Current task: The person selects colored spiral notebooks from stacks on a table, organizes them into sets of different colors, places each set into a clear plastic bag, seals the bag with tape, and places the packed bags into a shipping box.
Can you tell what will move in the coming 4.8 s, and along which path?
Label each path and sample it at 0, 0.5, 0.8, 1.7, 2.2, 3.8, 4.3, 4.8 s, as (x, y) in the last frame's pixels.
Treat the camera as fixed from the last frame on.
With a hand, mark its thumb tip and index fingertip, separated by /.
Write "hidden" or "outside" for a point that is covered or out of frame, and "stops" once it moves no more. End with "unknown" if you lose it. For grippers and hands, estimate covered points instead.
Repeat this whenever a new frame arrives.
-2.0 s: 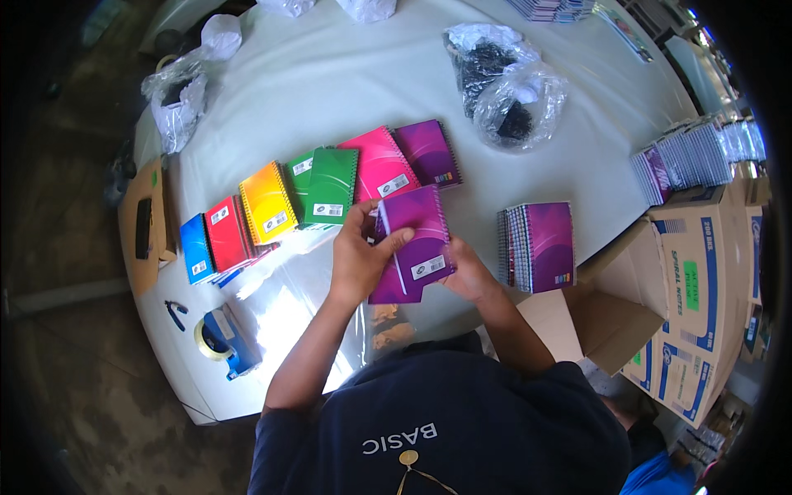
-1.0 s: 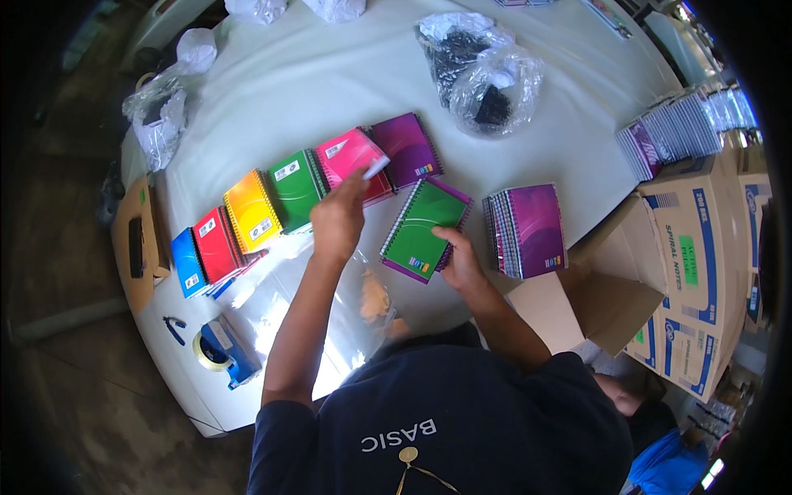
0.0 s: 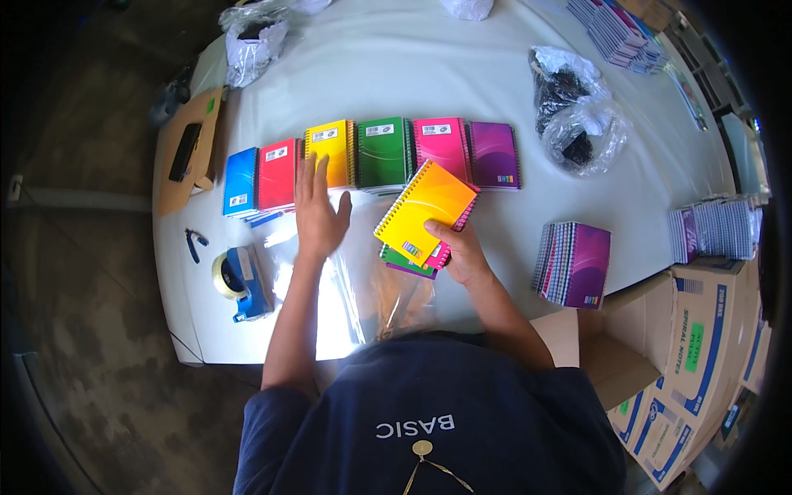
stack of colored spiral notebooks: (426, 220) (403, 265) (396, 256) (342, 302) (334, 292) (342, 280) (349, 272) (353, 283)
yellow spiral notebook: (426, 212) (376, 249) (369, 232) (332, 247) hidden hidden hidden hidden
yellow spiral notebook: (329, 151) (411, 266) (403, 258) (390, 271) hidden hidden hidden hidden
red spiral notebook: (277, 173) (277, 173) (277, 173) (361, 282) hidden (361, 279) (367, 257) (384, 263)
blue spiral notebook: (240, 181) (240, 181) (240, 181) (240, 181) (240, 181) (240, 181) (249, 169) (306, 265)
left hand: (339, 186)/(325, 164) (354, 222)/(364, 202) (290, 209)/(282, 187) (299, 301)/(284, 253) (342, 310)/(322, 274) (348, 302)/(341, 272) (244, 180)/(220, 176) (290, 269)/(302, 259)
right hand: (429, 225)/(427, 201) (425, 239)/(396, 238) (410, 252)/(392, 237) (349, 307)/(345, 261) (333, 313)/(345, 271) (349, 300)/(355, 267) (350, 284)/(356, 258) (351, 283)/(356, 254)

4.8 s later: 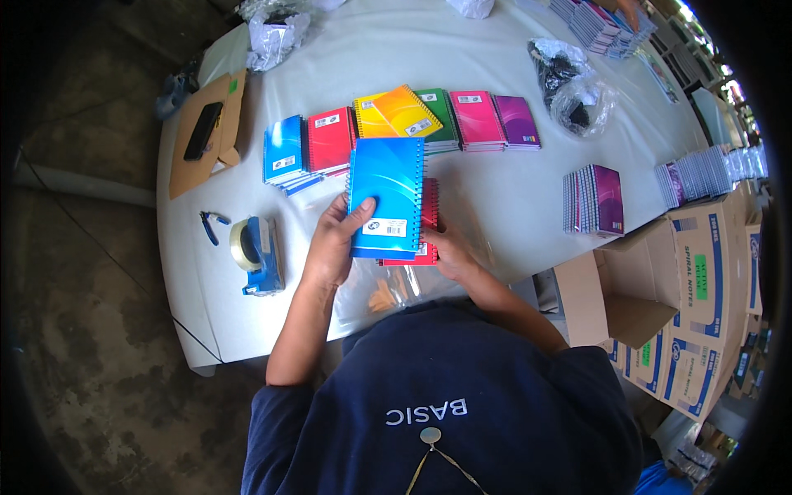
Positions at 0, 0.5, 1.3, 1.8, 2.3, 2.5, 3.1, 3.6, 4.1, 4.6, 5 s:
stack of colored spiral notebooks: (415, 230) (396, 240) (392, 237) stops
blue spiral notebook: (386, 196) (390, 216) (395, 240) (393, 231) stops
clear plastic wrapping sheet: (402, 266) (402, 266) (402, 266) (402, 266) (402, 266) (401, 233) stops
left hand: (371, 199)/(376, 196) (398, 269)/(378, 216) (405, 255)/(388, 244) (404, 234)/(383, 257) (350, 250)/(329, 237) (342, 243)/(331, 242) (329, 235)/(322, 233) (360, 259)/(355, 268) (412, 258)/(406, 225) (366, 189)/(355, 168) (397, 239)/(385, 204)
right hand: (415, 228)/(410, 206) (412, 267)/(414, 207) (397, 247)/(411, 230) (395, 215)/(424, 236) (455, 227)/(455, 215) (454, 216)/(461, 211) (456, 211)/(458, 213) (436, 227)/(444, 230) (408, 240)/(417, 248) (401, 246)/(414, 248) (397, 248)/(406, 248)

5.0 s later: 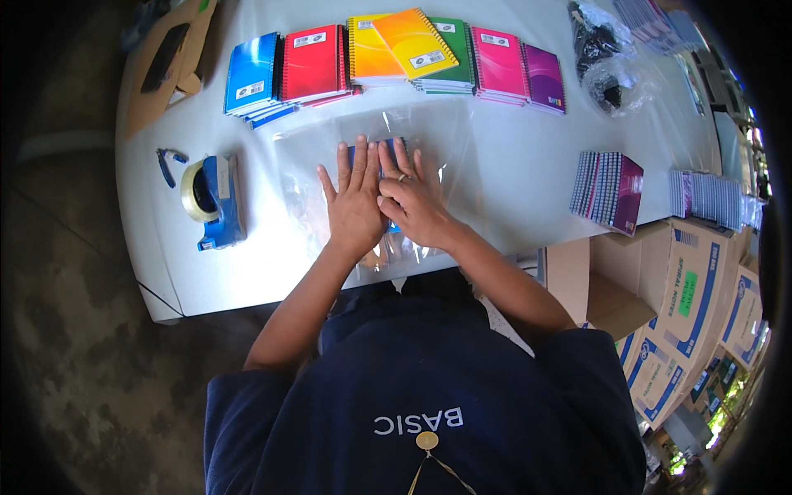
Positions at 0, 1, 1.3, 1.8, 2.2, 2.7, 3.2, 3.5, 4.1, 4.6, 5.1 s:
stack of colored spiral notebooks: (377, 184) (377, 184) (377, 184) (377, 184) (377, 184) (356, 168) (357, 172) (356, 161) (356, 174) stops
clear plastic wrapping sheet: (384, 192) (387, 195) (384, 197) (385, 198) (379, 190) (357, 175) (357, 176) (356, 168) (357, 180) stops
left hand: (380, 188)/(371, 145) (226, 216)/(238, 220) (215, 262)/(232, 250) (383, 167)/(364, 184) (329, 174)/(323, 178) (354, 185)/(309, 147) (385, 215)/(337, 162) (351, 153)/(293, 99) (213, 224)/(198, 220) (217, 256)/(231, 246) (338, 190)/(360, 215)
right hand: (380, 200)/(390, 201) (394, 199)/(376, 141) (392, 201)/(371, 141) (384, 203)/(364, 144) (445, 168)/(455, 132) (362, 185)/(380, 129) (363, 190)/(383, 142) (366, 202)/(343, 180) (372, 195)/(368, 170) stops

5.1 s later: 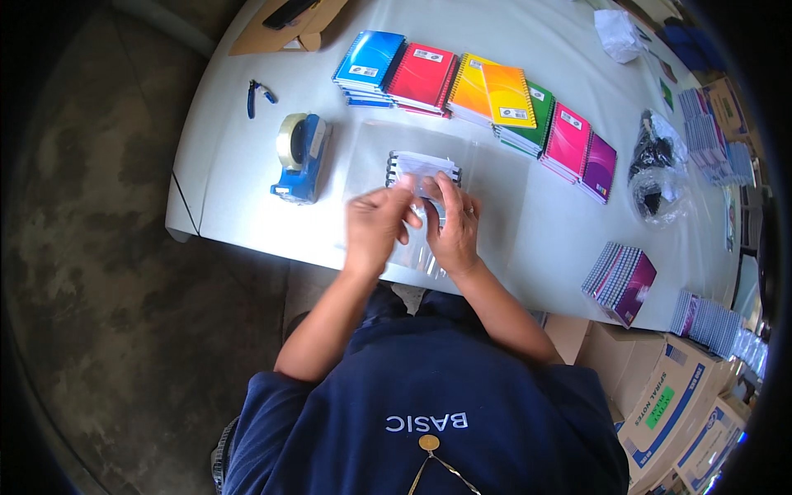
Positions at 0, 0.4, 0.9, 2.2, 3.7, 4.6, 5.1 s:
stack of colored spiral notebooks: (423, 176) (415, 180) (414, 184) (411, 175) (403, 183) (393, 181) (599, 249)
clear plastic wrapping sheet: (423, 181) (415, 184) (414, 185) (411, 175) (403, 183) (393, 181) (599, 249)
left hand: (410, 179)/(415, 209) (405, 205)/(399, 231) (400, 198)/(392, 164) (406, 225)/(364, 153) (267, 202)/(282, 207) (385, 208)/(363, 222) (565, 221)/(626, 215)
right hand: (429, 203)/(436, 175) (421, 209)/(415, 173) (420, 214)/(440, 152) (398, 217)/(400, 185) (409, 200)/(426, 172) (413, 212)/(399, 181) (600, 300)/(644, 276)

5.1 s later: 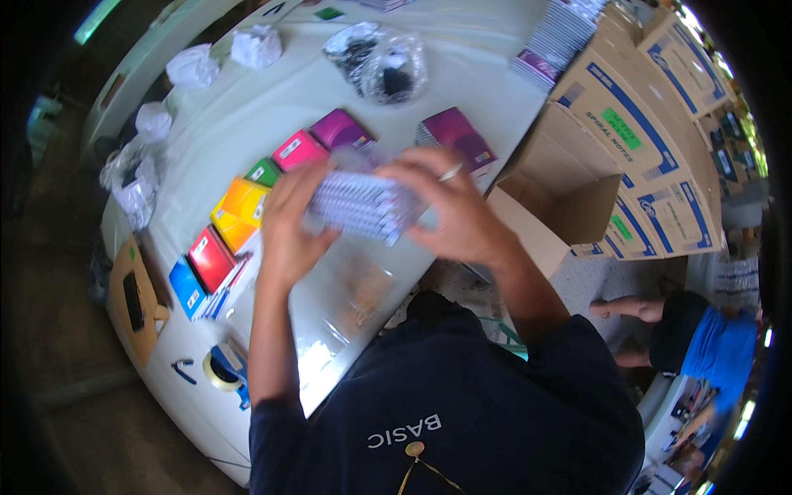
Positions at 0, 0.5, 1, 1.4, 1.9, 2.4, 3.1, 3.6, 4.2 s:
stack of colored spiral notebooks: (359, 203) (458, 135) (433, 174) (493, 78) (526, 40) (528, 47) (524, 48) (516, 40) (543, 58)
clear plastic wrapping sheet: (359, 203) (458, 137) (433, 174) (496, 75) (533, 36) (535, 43) (534, 44) (529, 35) hidden
wrapped notebook pack with purple cover: (455, 141) (455, 141) (427, 188) (497, 95) (539, 50) (543, 54) (547, 55) (540, 44) (552, 50)
left hand: (331, 223)/(332, 166) (413, 140)/(384, 120) (387, 177)/(414, 174) (451, 74)/(471, 77) (510, 30)/(524, 34) (507, 38)/(524, 41) (510, 37)/(519, 40) (494, 31)/(503, 30) (499, 59)/(480, 56)
right hand: (408, 218)/(383, 171) (520, 138)/(512, 128) (476, 185)/(449, 176) (539, 87)/(511, 81) (561, 42)/(550, 43) (545, 71)/(531, 76) (529, 71)/(535, 84) (536, 61)/(545, 70) (514, 87)/(525, 80)

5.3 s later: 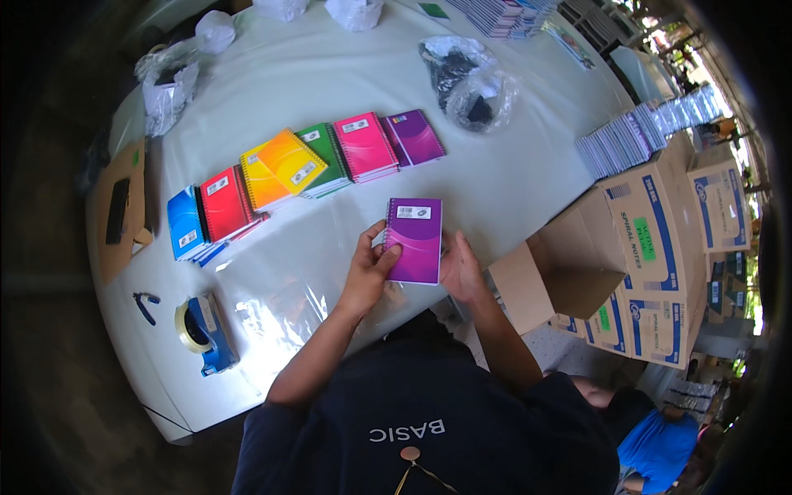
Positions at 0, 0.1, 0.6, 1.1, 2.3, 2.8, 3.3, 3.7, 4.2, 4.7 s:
yellow spiral notebook: (292, 161) (292, 161) (292, 161) (292, 161) (292, 161) (292, 161) (292, 161) (292, 161) (292, 161) (406, 205)
purple spiral notebook: (413, 240) (428, 246) (400, 258) (402, 260) (421, 244) hidden hidden hidden hidden hidden
purple spiral notebook: (416, 136) (416, 136) (416, 136) (419, 121) (418, 220) (456, 189) (426, 203) (429, 194) hidden hidden
pink spiral notebook: (364, 145) (364, 145) (364, 145) (364, 145) (364, 145) (364, 145) (445, 180) (409, 157) (423, 189) (381, 210)
left hand: (402, 247)/(391, 224) (416, 254)/(404, 225) (391, 264)/(375, 245) (391, 265)/(374, 251) (407, 232)/(406, 218) (366, 178)/(363, 151) (416, 200)/(415, 193) (375, 184)/(375, 172) (331, 178)/(307, 141) (360, 196)/(355, 162)
right hand: (449, 235)/(435, 221) (450, 238)/(429, 228) (418, 157)/(411, 153) (428, 129)/(422, 124) (418, 241)/(405, 220) (455, 194)/(437, 192) (451, 168)/(405, 184) (449, 168)/(399, 183) (435, 183)/(413, 178) (414, 190)/(393, 194)

